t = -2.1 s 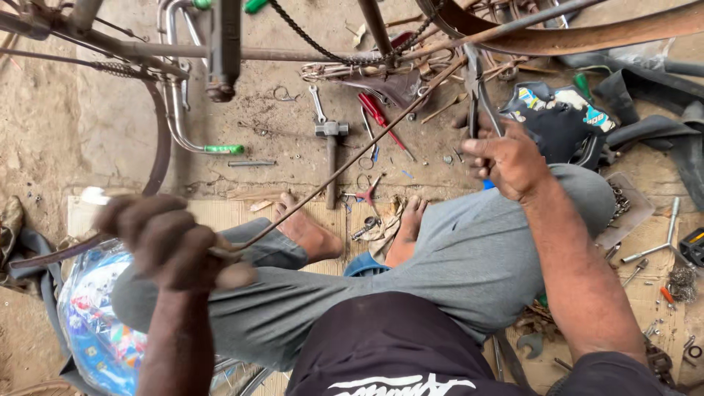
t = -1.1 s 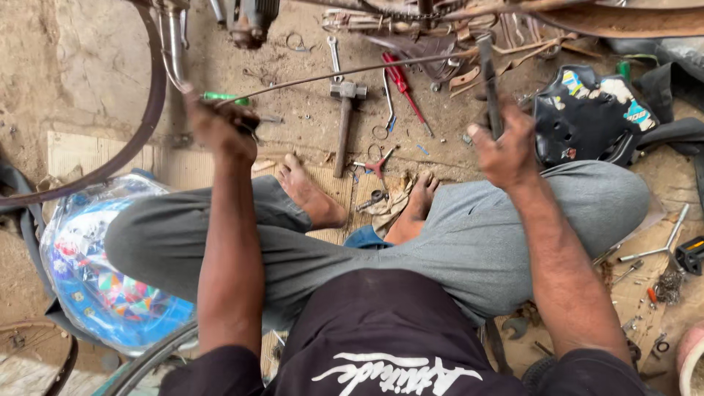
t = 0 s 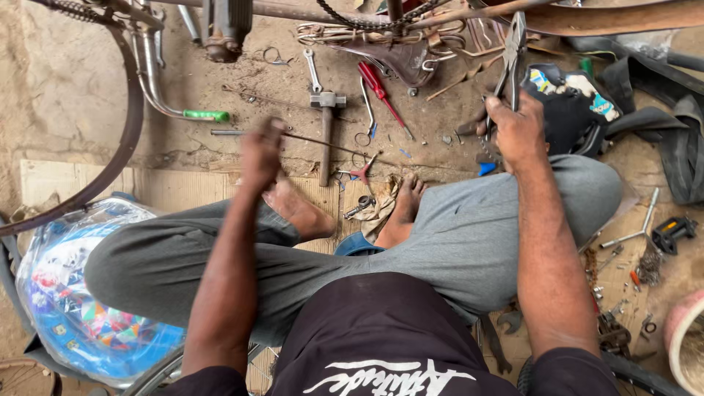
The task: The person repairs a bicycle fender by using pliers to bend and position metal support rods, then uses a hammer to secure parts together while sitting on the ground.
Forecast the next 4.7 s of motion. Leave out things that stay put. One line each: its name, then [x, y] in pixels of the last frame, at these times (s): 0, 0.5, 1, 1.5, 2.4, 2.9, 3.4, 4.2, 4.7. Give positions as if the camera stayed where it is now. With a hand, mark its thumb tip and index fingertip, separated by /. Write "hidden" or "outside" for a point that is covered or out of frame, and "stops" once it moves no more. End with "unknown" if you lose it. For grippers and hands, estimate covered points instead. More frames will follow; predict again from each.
thin rusty metal rod with looped end: [308, 140] [264, 120] [257, 119] [256, 122] [290, 142] [290, 124] [312, 145] [254, 144] [253, 120]
steel pliers: [512, 64] [424, 89] [418, 98] [414, 97] [407, 108] [420, 102] [389, 123] [368, 119] [390, 103]
left hand: [283, 123]/[280, 115] [110, 144]/[129, 154] [111, 159]/[136, 167] [111, 162]/[137, 167] [218, 177]/[208, 198] [204, 138]/[196, 156] [270, 152]/[253, 145] [299, 115]/[297, 122] [306, 102]/[292, 110]
right hand: [492, 100]/[487, 90] [410, 133]/[409, 111] [409, 141]/[415, 102] [404, 138]/[405, 110] [405, 147]/[406, 111] [413, 135]/[418, 113] [394, 161]/[399, 120] [365, 144]/[366, 99] [391, 136]/[397, 103]

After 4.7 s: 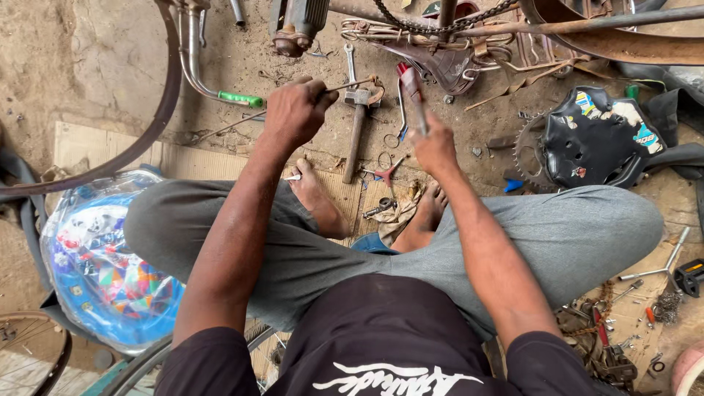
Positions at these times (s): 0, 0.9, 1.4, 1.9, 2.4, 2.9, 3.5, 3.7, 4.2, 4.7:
thin rusty metal rod with looped end: [282, 108] [272, 115] [302, 118] [342, 106] [359, 118] [361, 126] [361, 126] [379, 118] [385, 111] [360, 111]
steel pliers: [416, 105] [435, 132] [431, 144] [425, 144] stops
left hand: [335, 95]/[320, 102] [346, 111]/[332, 117] [349, 110]/[346, 110] [322, 111]/[310, 114] [308, 123]/[283, 134] [320, 125]/[296, 133] [348, 129]/[320, 134] [346, 125]/[315, 136] [350, 112]/[326, 123] [313, 126]/[290, 137]
right hand: [412, 138]/[421, 106] [424, 138]/[442, 123] [421, 132]/[425, 108] [442, 103]/[443, 91] [433, 124]/[440, 102] [420, 128]/[432, 124] [369, 132]/[386, 132] [378, 120]/[400, 127] [391, 112]/[400, 118] [394, 109]/[408, 109]

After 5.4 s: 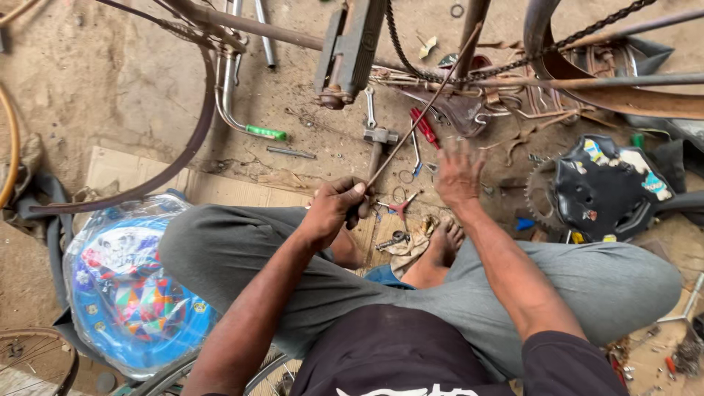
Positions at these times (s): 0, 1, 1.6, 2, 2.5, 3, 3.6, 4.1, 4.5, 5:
thin rusty metal rod with looped end: [412, 126] [418, 140] [417, 155] [413, 159] [423, 161] [421, 164] [416, 134] [416, 134] [423, 136] [404, 140]
steel pliers: hidden [455, 135] [460, 134] [465, 130] [468, 126] [463, 120] [412, 163] [412, 165] [413, 171] [399, 174]
left hand: [360, 183]/[369, 191] [369, 194]/[375, 190] [369, 199]/[375, 199] [365, 201]/[372, 202] [384, 201]/[391, 211] [390, 202]/[400, 212] [383, 187]/[388, 189] [382, 188]/[389, 187] [386, 190]/[391, 188] [391, 188]/[390, 189]
right hand: [445, 167]/[445, 153] [438, 165]/[436, 154] [445, 171]/[457, 128] [447, 174]/[447, 139] [442, 156]/[443, 135] [451, 152]/[448, 138] [408, 197]/[404, 153] [406, 202]/[414, 151] [402, 197]/[400, 182] [395, 200]/[398, 173]

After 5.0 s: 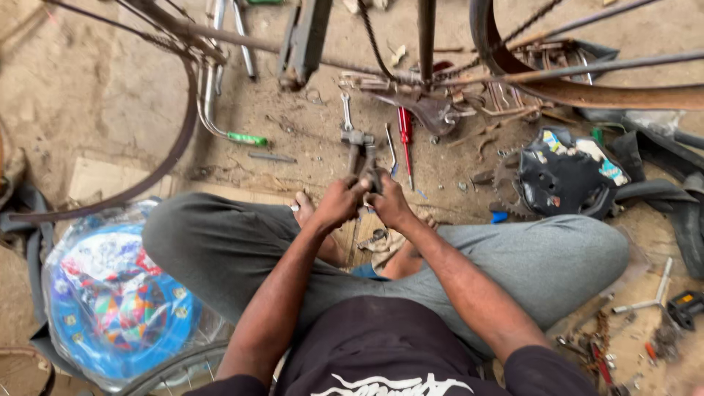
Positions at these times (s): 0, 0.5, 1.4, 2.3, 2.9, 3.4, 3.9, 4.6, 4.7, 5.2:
thin rusty metal rod with looped end: [377, 137] [287, 147] [236, 110] [238, 117] [205, 98] [145, 65] [169, 88] [198, 117] [204, 108] [99, 110]
steel pliers: [371, 167] [367, 208] [350, 203] stops
glossy dark green bicycle fender: hidden outside outside outside [284, 97] [347, 176] [320, 218] [252, 103] [256, 98] [164, 99]
left hand: [364, 182]/[364, 184] [258, 155]/[252, 151] [230, 126]/[229, 128] [234, 140]/[235, 144] [215, 150]/[230, 154] [167, 114]/[181, 107] [240, 138]/[264, 135] [256, 144]/[276, 143] [261, 141]/[279, 140] [159, 113]/[174, 104]
right hand: [369, 194]/[371, 169] [370, 215]/[373, 208] [310, 9]/outside outside [309, 175]/[310, 168] [448, 225]/[444, 218] [498, 237]/[499, 219] [311, 187]/[312, 134] [315, 190]/[313, 135] [373, 167]/[369, 159]

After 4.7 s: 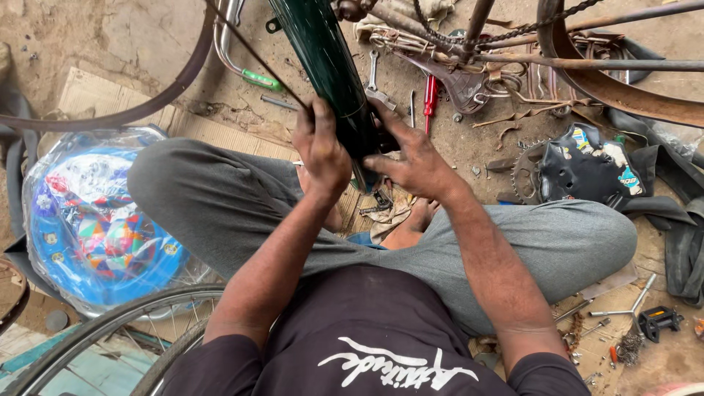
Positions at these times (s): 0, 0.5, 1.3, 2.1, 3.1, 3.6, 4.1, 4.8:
thin rusty metal rod with looped end: [259, 61] [147, 51] hidden [379, 66] [440, 181] [497, 130] [447, 161] [388, 153]
glossy dark green bicycle fender: [319, 55] [246, 54] [198, 55] [396, 146] [394, 257] [355, 265] [376, 257] [374, 250]
left hand: [317, 105]/[333, 105] [212, 62]/[229, 53] [193, 57]/[218, 44] [380, 154]/[369, 162] [403, 275]/[384, 257] [446, 191]/[437, 191] [437, 174]/[449, 166] [419, 147]/[428, 137]
right hand: [366, 165]/[369, 104] [403, 140]/[399, 131] [439, 126]/[436, 115] [573, 173]/[579, 155] [543, 175]/[548, 165] [488, 148]/[491, 146] [471, 140]/[478, 133] [465, 147]/[468, 139]

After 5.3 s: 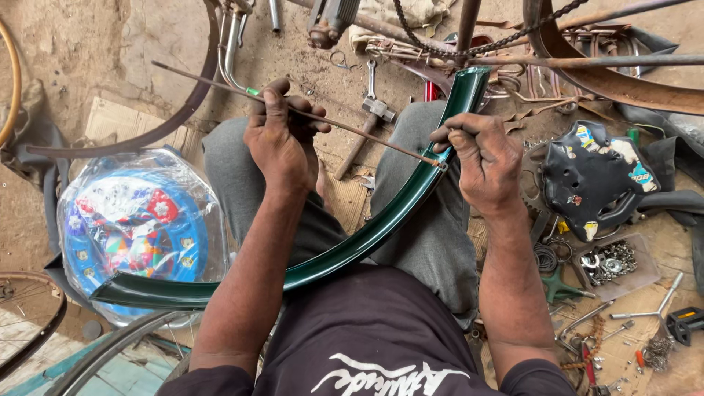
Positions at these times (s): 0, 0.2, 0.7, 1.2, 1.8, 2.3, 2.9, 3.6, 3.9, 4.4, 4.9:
thin rusty metal rod with looped end: [299, 112] [300, 110] [279, 100] [292, 97] [288, 99] [288, 91] [290, 102] [255, 130] [197, 80] [177, 101] [231, 133]
steel pliers: hidden hidden hidden hidden hidden hidden hidden hidden hidden [384, 188] [438, 160]
glossy dark green bicycle fender: [350, 251] [350, 248] [346, 253] [356, 249] [357, 250] [362, 249] [363, 249] [335, 240] [323, 252] [337, 250] [358, 271]
left hand: [268, 92]/[286, 82] [272, 93]/[289, 84] [307, 108]/[305, 90] [315, 104]/[315, 100] [314, 105]/[314, 83] [317, 106]/[307, 77] [311, 110]/[304, 86] [224, 129]/[220, 114] [123, 60]/[145, 28] [30, 87]/[48, 73] [99, 127]/[104, 110]
right hand: [454, 129]/[451, 124] [452, 132]/[449, 123] [486, 133]/[481, 128] [442, 173]/[450, 165] [438, 171]/[444, 163] [439, 167]/[444, 156] [432, 165]/[438, 156] [374, 112]/[381, 85] [359, 118]/[358, 106] [393, 192]/[391, 180] [432, 157]/[431, 152]

